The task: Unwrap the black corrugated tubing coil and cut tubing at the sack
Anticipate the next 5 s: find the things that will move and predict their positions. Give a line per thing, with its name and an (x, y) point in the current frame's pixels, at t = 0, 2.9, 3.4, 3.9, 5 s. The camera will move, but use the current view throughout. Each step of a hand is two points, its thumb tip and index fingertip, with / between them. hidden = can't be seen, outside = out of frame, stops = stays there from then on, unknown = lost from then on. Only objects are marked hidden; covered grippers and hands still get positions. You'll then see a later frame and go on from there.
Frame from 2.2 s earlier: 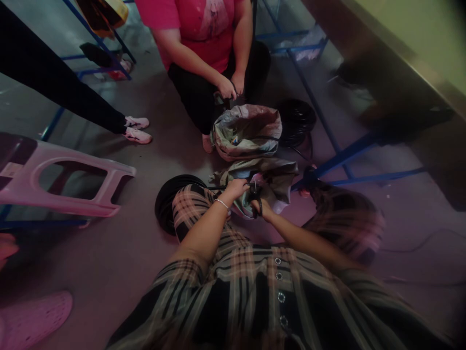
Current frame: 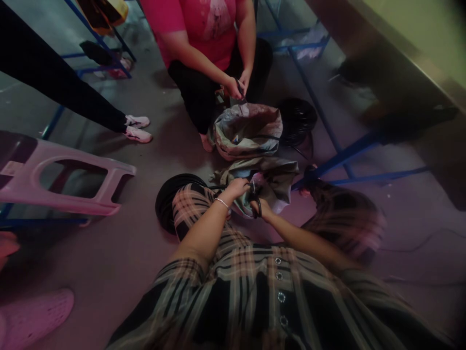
black corrugated tubing: (248, 182) hidden (206, 175) (249, 165) (250, 176)
black-handled scissors: (256, 202) (260, 195) (269, 192) (266, 195) hidden
right hand: (251, 205)/(252, 206) (255, 199)/(256, 202) (261, 190)/(263, 193) (257, 193)/(257, 197) unknown

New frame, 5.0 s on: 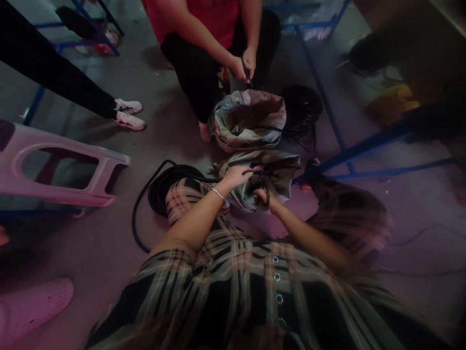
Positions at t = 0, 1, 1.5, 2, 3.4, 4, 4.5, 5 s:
left hand: (251, 173)/(253, 172) (250, 175)/(251, 175) (249, 175)/(250, 176) (249, 174)/(249, 173) (250, 176)/(248, 177) (248, 175)/(243, 177) stops

